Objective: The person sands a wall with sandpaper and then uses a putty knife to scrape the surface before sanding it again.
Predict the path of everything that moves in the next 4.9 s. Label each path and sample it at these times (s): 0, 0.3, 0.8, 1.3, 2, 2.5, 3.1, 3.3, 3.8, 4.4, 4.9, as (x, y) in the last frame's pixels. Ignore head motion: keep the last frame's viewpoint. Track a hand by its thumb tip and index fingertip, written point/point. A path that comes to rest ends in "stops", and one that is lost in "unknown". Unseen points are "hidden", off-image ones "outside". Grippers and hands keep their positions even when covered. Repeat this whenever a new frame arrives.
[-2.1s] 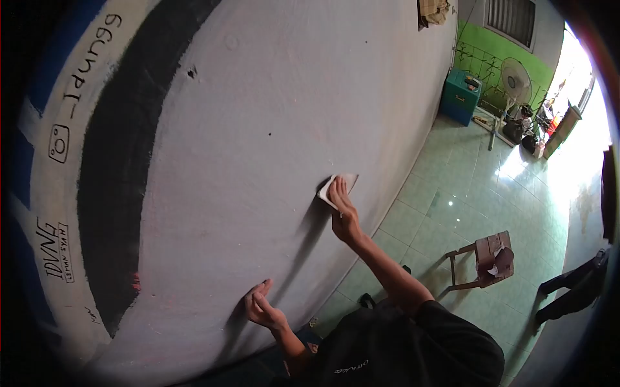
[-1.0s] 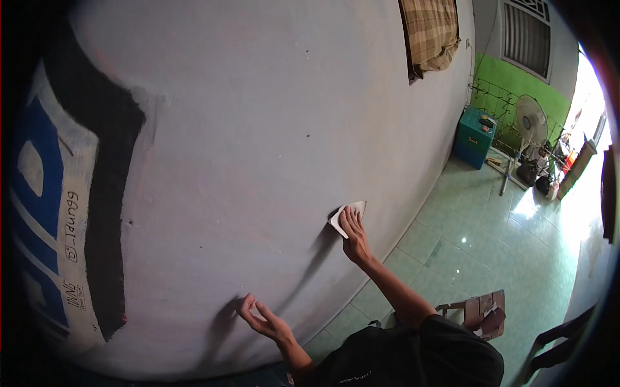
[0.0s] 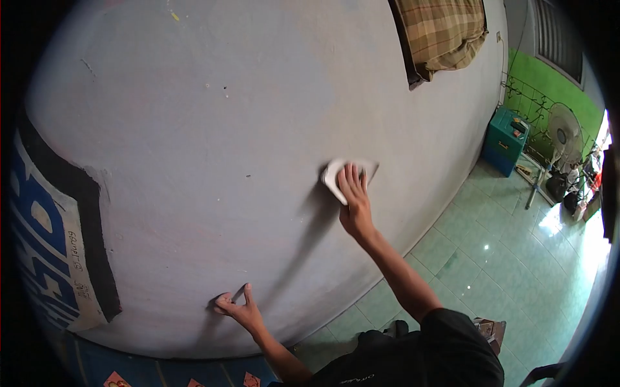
sandpaper sheet with white backing: (349, 178) (343, 125) (334, 130) (295, 125) (235, 91) (212, 86) (203, 89) (205, 96) (183, 66) (144, 19) (109, 34)
right hand: (349, 195)/(341, 167) (335, 141)/(337, 111) (336, 155)/(324, 117) (299, 148)/(273, 112) (243, 119)/(202, 81) (224, 115)/(183, 82) (208, 115)/(178, 84) (204, 121)/(180, 87) (202, 95)/(155, 57) (152, 50)/(120, 20) (111, 59)/(96, 31)

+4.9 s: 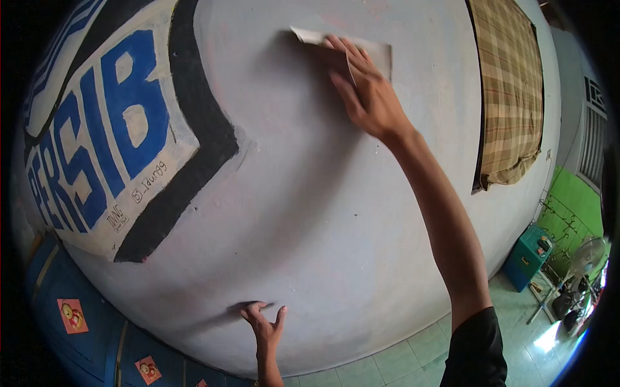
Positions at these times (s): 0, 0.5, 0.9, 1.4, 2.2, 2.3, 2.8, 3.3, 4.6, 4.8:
sandpaper sheet with white backing: (344, 54) (333, 61) (336, 71) (344, 74) (349, 97) (348, 76) (345, 79) (353, 83) (328, 169) (327, 232)
right hand: (336, 73)/(332, 39) (336, 78)/(326, 69) (335, 101)/(327, 94) (335, 90)/(338, 59) (343, 112)/(341, 82) (339, 92)/(341, 64) (336, 97)/(341, 66) (343, 101)/(349, 72) (318, 198)/(313, 159) (323, 253)/(313, 227)

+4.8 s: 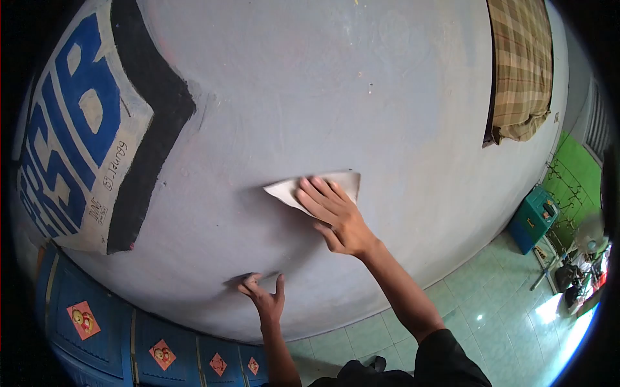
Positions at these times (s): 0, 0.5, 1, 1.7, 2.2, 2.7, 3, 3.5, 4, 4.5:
sandpaper sheet with white backing: (317, 193) (317, 214) (325, 112) (368, 148) (384, 169) (319, 161) (324, 233) (323, 264) (327, 260) (336, 218)
left hand: (281, 276)/(256, 274) (281, 275)/(256, 274) (283, 275)/(258, 274) (283, 276)/(258, 275) (282, 277)/(257, 274) (266, 294)/(254, 285) (223, 308)/(202, 299) (230, 301)/(199, 293) (233, 298)/(199, 292) unknown
right hand: (314, 218)/(298, 188) (316, 238)/(300, 212) (327, 155)/(317, 122) (362, 164)/(359, 130) (356, 182)/(367, 147) (301, 187)/(300, 150) (308, 245)/(313, 220) (307, 273)/(316, 253) (312, 268)/(322, 249) (316, 229)/(331, 203)

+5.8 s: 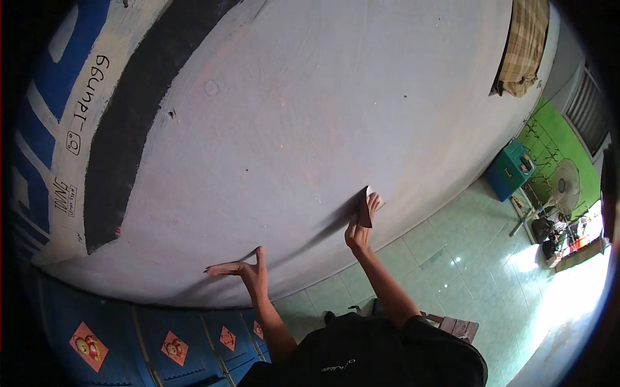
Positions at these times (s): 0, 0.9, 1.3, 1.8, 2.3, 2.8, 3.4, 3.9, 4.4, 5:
sandpaper sheet with white backing: (370, 206) (377, 139) (348, 159) (330, 193) (313, 217) (308, 209) (297, 208) (297, 210) (294, 213) (279, 229)
left hand: (268, 245)/(217, 256) (271, 246)/(218, 257) (271, 246)/(218, 258) (261, 245)/(217, 262) (265, 245)/(211, 266) (264, 246)/(211, 265) (263, 246)/(210, 266) (265, 246)/(211, 265) (263, 245)/(212, 266) (239, 280)/(206, 274)
right hand: (354, 207)/(365, 187) (352, 157)/(368, 125) (324, 181)/(336, 149) (309, 213)/(314, 189) (298, 230)/(295, 207) (298, 227)/(288, 202) (288, 222)/(277, 200) (280, 221)/(274, 202) (285, 225)/(277, 206) (275, 243)/(259, 224)

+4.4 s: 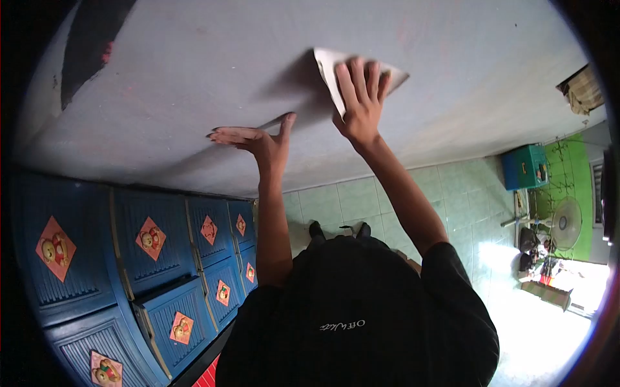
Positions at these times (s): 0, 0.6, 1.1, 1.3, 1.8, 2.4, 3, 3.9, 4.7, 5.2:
sandpaper sheet with white backing: (356, 78) (325, 95) (311, 116) (292, 96) (263, 118) (253, 102) (295, 74) (296, 118) (282, 72) (269, 58)
left hand: (293, 114)/(220, 129) (252, 150)/(210, 137) (209, 152)/(173, 147) (218, 155)/(179, 145) (222, 157)/(180, 148) stops
right hand: (335, 92)/(339, 62) (311, 112)/(302, 81) (302, 128)/(293, 107) (283, 117)/(269, 85) (263, 129)/(239, 111) (253, 123)/(229, 99) (265, 96)/(278, 63) (288, 127)/(288, 104) (266, 97)/(277, 62) (253, 90)/(262, 48)

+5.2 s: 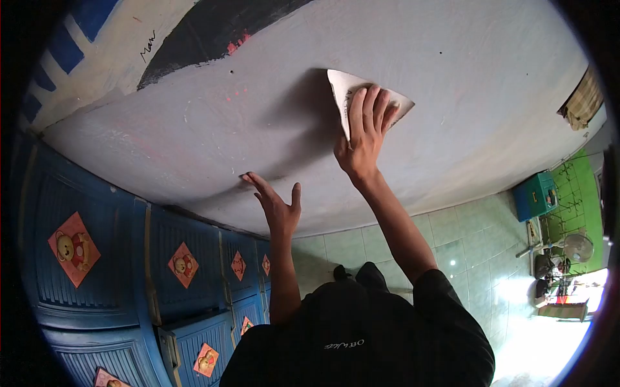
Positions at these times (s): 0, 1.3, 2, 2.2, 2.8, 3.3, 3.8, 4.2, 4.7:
sandpaper sheet with white backing: (364, 100) (337, 58) (358, 76) (340, 16) (298, 23) (244, 106) (264, 137) (281, 178) (277, 184)
left hand: (299, 182)/(250, 171) (297, 180)/(250, 172) (298, 183)/(251, 172) (302, 182)/(254, 172) (303, 180)/(254, 172) (300, 187)/(255, 172) (235, 215)/(231, 207) (192, 211)/(195, 205) (198, 212)/(191, 201)
right hand: (345, 125)/(360, 89) (326, 93)/(317, 42) (343, 96)/(330, 64) (331, 46)/(308, 9) (290, 57)/(268, 16) (251, 136)/(220, 101) (263, 160)/(244, 130) (273, 187)/(273, 167) (272, 191)/(267, 174)

